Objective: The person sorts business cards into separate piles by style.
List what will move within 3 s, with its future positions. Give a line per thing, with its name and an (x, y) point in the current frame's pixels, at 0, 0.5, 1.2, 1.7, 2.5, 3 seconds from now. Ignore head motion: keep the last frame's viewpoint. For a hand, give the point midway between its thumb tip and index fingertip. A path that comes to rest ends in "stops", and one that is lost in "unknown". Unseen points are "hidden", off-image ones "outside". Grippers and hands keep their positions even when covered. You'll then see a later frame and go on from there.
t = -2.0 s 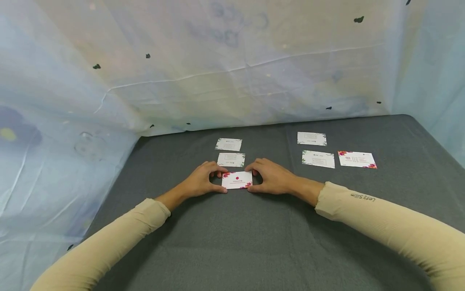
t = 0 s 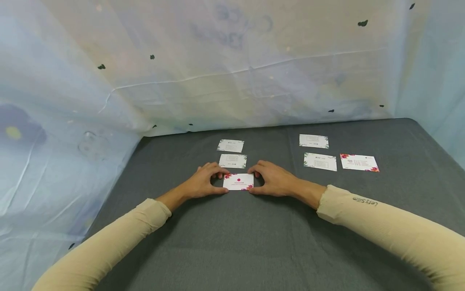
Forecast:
left hand: (226, 184) (226, 184) (226, 184) (225, 184) (225, 183) (240, 165)

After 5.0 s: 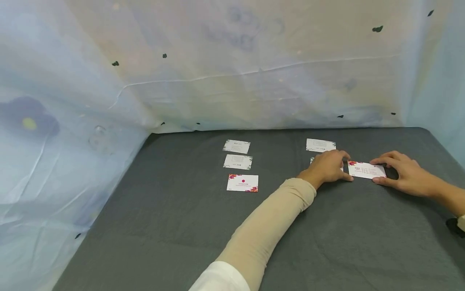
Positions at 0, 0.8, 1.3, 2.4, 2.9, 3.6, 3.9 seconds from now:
white business card with red flowers: (367, 170) (363, 168) (361, 166) (350, 170) (331, 175) (308, 176) (295, 173)
left hand: (352, 170) (353, 168) (351, 166) (341, 172) (322, 175) (298, 176) (286, 174)
right hand: (370, 172) (368, 170) (370, 169) (358, 174) (338, 179) (314, 179) (302, 177)

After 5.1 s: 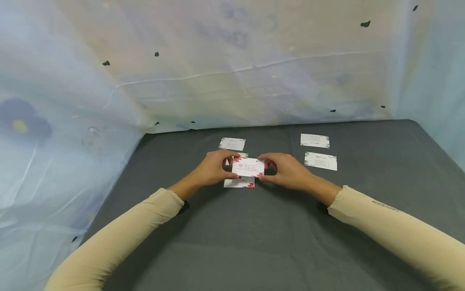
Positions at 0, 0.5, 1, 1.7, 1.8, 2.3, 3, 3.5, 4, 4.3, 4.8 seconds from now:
white business card with red flowers: (248, 167) (238, 172) (239, 176) stops
left hand: (236, 168) (227, 174) (227, 178) (228, 180) (228, 180) (227, 181) (227, 181) (228, 181) (225, 177) (219, 162) (220, 156)
right hand: (255, 170) (245, 174) (245, 178) (246, 181) (246, 181) (246, 181) (246, 181) (246, 181) (245, 174) (243, 163) (239, 158)

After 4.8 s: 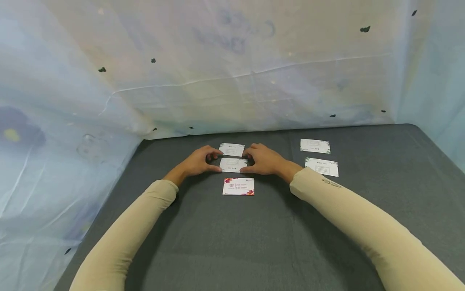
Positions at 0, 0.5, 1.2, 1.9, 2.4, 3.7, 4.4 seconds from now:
white business card with green leaves: (233, 165) (234, 164) (233, 166) (233, 163) (232, 161) (247, 167) (264, 175)
left hand: (219, 162) (220, 165) (220, 165) (220, 163) (221, 162) (236, 169) (252, 177)
right hand: (238, 164) (240, 166) (240, 166) (238, 163) (238, 161) (253, 167) (271, 176)

